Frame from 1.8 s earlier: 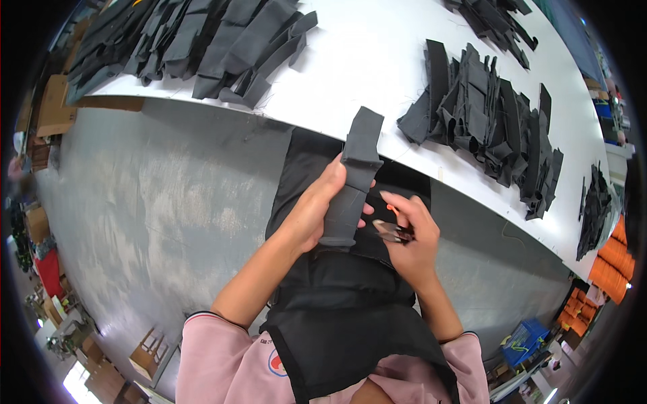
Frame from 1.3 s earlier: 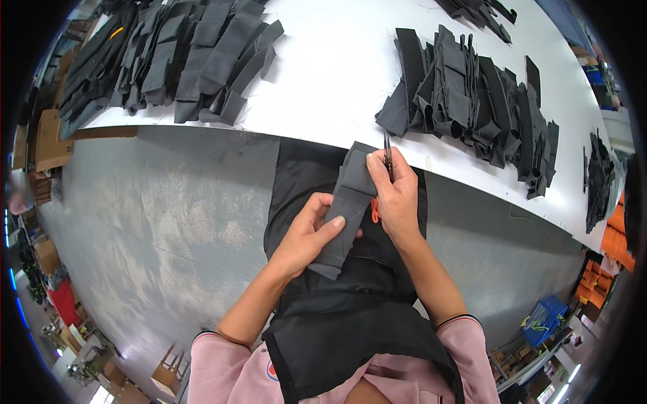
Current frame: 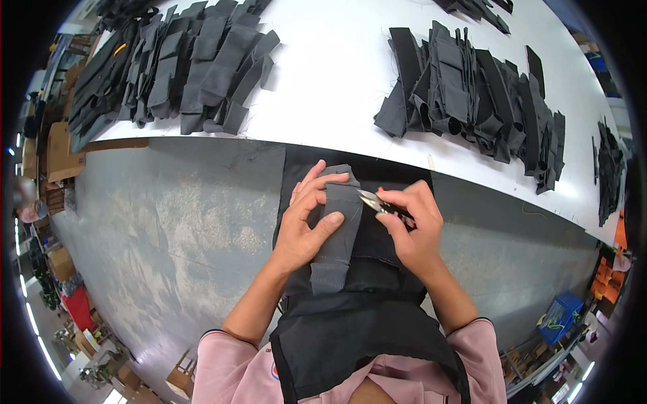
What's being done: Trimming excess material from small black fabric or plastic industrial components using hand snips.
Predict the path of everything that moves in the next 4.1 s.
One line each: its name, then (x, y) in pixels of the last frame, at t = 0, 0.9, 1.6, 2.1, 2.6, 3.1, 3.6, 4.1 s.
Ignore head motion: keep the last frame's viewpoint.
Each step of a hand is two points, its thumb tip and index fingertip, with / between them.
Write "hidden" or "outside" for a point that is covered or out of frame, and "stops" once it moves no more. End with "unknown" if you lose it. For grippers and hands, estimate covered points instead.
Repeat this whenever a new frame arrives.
thread snips with orange cord: (382, 206) (371, 212) (352, 259) (375, 195) (375, 205) (372, 201) (380, 167) (385, 224)
dark gray sewn fabric strip: (337, 228) (330, 227) (334, 216) (340, 208) (341, 209) (336, 208) (355, 210) (333, 202)
left hand: (342, 216)/(338, 207) (333, 208)/(330, 211) (338, 166)/(327, 180) (344, 211)/(340, 209) (344, 204)/(335, 212) (339, 203)/(327, 215) (336, 204)/(354, 199) (327, 182)/(333, 193)
right hand: (380, 213)/(382, 196) (372, 218)/(373, 204) (351, 256)/(337, 238) (357, 212)/(356, 210) (374, 210)/(377, 195) (373, 206)/(375, 192) (358, 174)/(361, 184) (378, 229)/(384, 213)

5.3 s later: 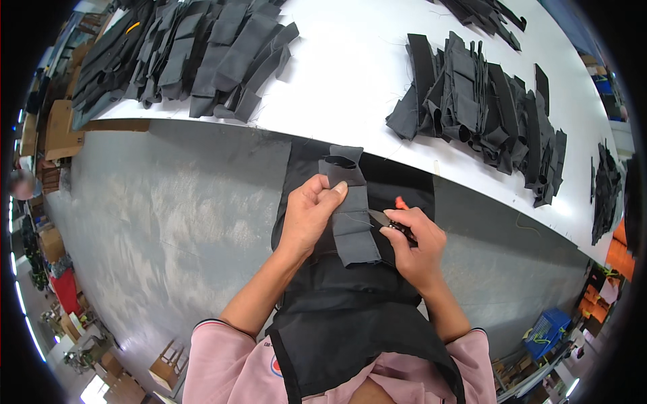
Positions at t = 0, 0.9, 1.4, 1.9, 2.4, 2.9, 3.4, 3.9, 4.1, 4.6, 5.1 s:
thread snips with orange cord: (392, 224) (369, 227) (381, 229) (443, 193) (447, 96) (473, 95) (481, 149) (432, 166) (410, 164) (401, 164) (393, 183)
dark gray sewn fabric strip: (350, 207) (352, 212) (353, 210) (317, 142) (192, 9) (192, 9) (192, 9) (192, 9) (192, 9) hidden hidden
dark gray fabric strip with black band: hidden hidden hidden (468, 79) (468, 79) (474, 86) (465, 102) (408, 127) (426, 162) (408, 164) (367, 202)
left hand: (343, 183)/(341, 193) (350, 193)/(347, 197) (347, 191)/(347, 196) (292, 138)/(294, 130) (179, 73)/(177, 52) (383, 105)/(391, 89) (415, 106)/(414, 88) (383, 153)/(376, 117) (400, 198)/(383, 140) (368, 164)/(357, 137) (349, 155)/(367, 181)
right hand: (385, 229)/(389, 214) (372, 235)/(375, 223) (375, 234)/(381, 221) (420, 186)/(408, 183) (446, 101)/(470, 83) (475, 103)/(480, 96) (456, 148)/(458, 135) (416, 160)/(416, 152) (383, 163)/(404, 154) (405, 170)/(413, 148) (383, 209)/(375, 192)

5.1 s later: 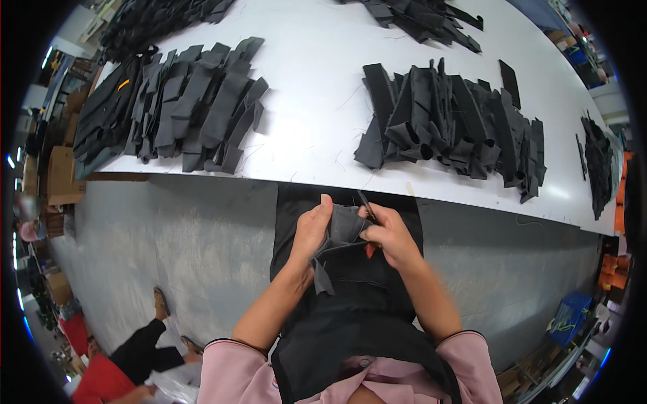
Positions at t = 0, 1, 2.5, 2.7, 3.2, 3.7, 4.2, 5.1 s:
thread snips with orange cord: (369, 211) (364, 233) (338, 240) (335, 243) (351, 252) (338, 258) (349, 255) (340, 264)
dark gray fabric strip with black band: (339, 232) (325, 233) (319, 248) (318, 250) (316, 261) (320, 264) (317, 266) (316, 270)
left hand: (325, 192)/(345, 212) (313, 205)/(326, 222) (318, 211)/(329, 230) (321, 213)/(330, 233) (326, 222)/(333, 248) (326, 220)/(334, 246) (330, 226)/(335, 252) (332, 226)/(336, 254)
right hand: (363, 236)/(354, 221) (367, 240)/(366, 228) (363, 242)/(349, 232) (360, 245)/(358, 244) (354, 266)/(347, 249) (360, 262)/(348, 254) (354, 264)/(346, 250) (356, 270)/(345, 258)

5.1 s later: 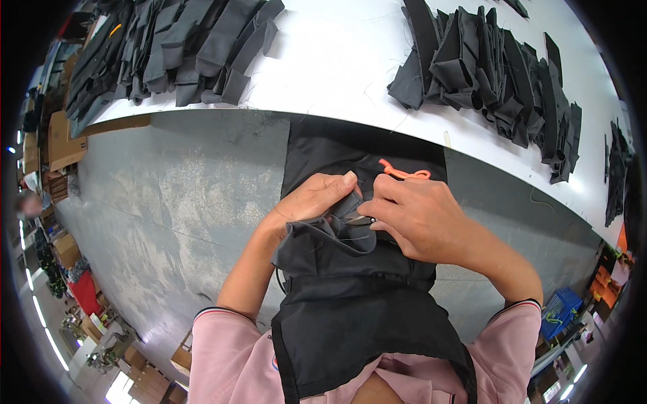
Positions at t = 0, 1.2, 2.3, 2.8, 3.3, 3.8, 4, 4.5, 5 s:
thread snips with orange cord: (362, 219) (369, 219) (397, 175) (389, 192) (384, 190) (388, 188) (387, 188) (377, 175) (361, 215)
dark gray fabric strip with black band: (336, 228) (336, 230) (365, 176) (348, 154) (344, 152) (340, 157) (340, 158) (330, 150) (326, 151)
left hand: (355, 170)/(356, 205) (356, 174)/(359, 209) (369, 208)/(368, 173) (362, 186)/(348, 149) (359, 185)/(343, 148) (350, 184)/(343, 148) (352, 187)/(347, 150) (335, 156)/(351, 144) (298, 136)/(339, 131)
right hand: (380, 228)/(369, 213) (384, 227)/(382, 212) (396, 178)/(391, 168) (396, 202)/(396, 180) (387, 199)/(390, 180) (381, 196)/(383, 179) (380, 194)/(384, 177) (369, 181)/(375, 164) (360, 220)/(365, 202)

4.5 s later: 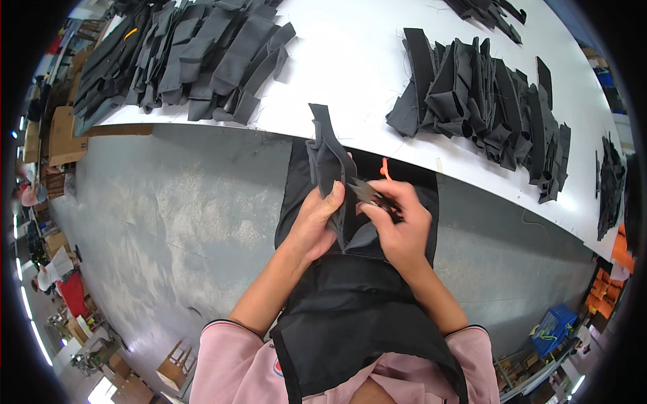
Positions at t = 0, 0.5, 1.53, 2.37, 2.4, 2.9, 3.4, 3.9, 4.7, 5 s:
thread snips with orange cord: (374, 198) (358, 234) (362, 211) (379, 207) (379, 207) (372, 215) (374, 201) (401, 248) (379, 222) (347, 222)
dark gray fabric strip with black band: (332, 174) (328, 174) (330, 169) (333, 178) (335, 178) (336, 187) (342, 180) (329, 177) (326, 185) (326, 188)
left hand: (337, 179)/(351, 169) (303, 159)/(341, 156) (315, 171)/(345, 163) (316, 173)/(339, 165) (317, 173)/(339, 165) (319, 179)/(342, 178) (328, 185)/(340, 186) (314, 176)/(332, 172) (309, 178)/(331, 182) (330, 197)/(327, 215)
right hand: (366, 203)/(373, 187) (357, 239)/(362, 222) (359, 217)/(366, 204) (378, 213)/(386, 202) (377, 213)/(385, 202) (380, 222)/(382, 211) (362, 201)/(371, 196) (380, 252)/(383, 248) (369, 226)/(374, 209) (347, 228)/(349, 209)

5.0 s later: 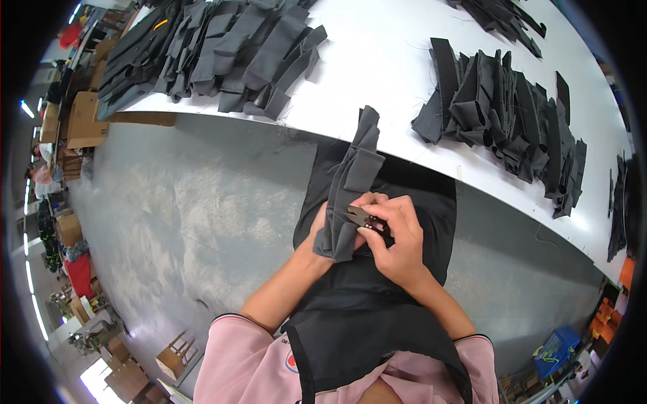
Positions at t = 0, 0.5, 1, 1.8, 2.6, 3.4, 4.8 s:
thread snips with orange cord: (368, 220) (357, 225) (377, 213) (406, 196) (406, 204) (409, 202) (406, 163)
dark gray fabric strip with black band: (350, 186) (359, 187) (365, 177) (365, 210) (361, 213) (367, 215) (365, 222)
left hand: (353, 195)/(350, 212) (363, 196)/(384, 200) (347, 180)/(367, 189) (369, 192)/(375, 189) (365, 197)/(371, 195) (380, 203)/(373, 176) (351, 172)/(392, 186)
right hand: (367, 226)/(371, 207) (357, 228)/(359, 216) (363, 215)/(373, 189) (405, 204)/(412, 187) (405, 211)/(411, 194) (408, 209)/(410, 190) (386, 171)/(387, 165)

